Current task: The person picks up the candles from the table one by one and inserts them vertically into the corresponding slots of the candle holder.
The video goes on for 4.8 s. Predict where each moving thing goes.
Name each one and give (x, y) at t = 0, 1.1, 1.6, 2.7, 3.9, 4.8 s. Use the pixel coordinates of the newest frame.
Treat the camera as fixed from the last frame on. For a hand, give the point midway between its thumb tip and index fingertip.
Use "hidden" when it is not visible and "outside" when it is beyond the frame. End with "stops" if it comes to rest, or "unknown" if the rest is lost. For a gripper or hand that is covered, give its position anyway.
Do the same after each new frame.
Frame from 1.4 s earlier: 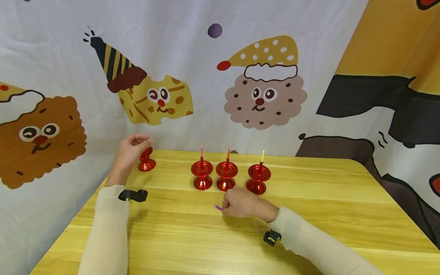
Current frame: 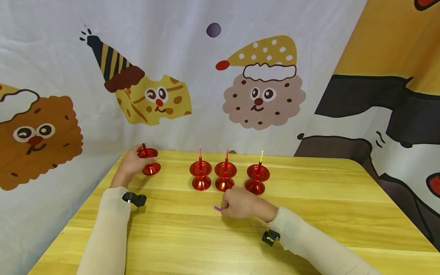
red metal candle holder: (149, 160) (163, 168) (168, 172) (175, 175) stops
small purple candle: (218, 209) (218, 207) (218, 204) (188, 166) (172, 151) (171, 153)
left hand: (147, 151) (167, 163) (173, 167) (180, 171) stops
right hand: (228, 215) (228, 215) (226, 212) (190, 173) (171, 153) (170, 155)

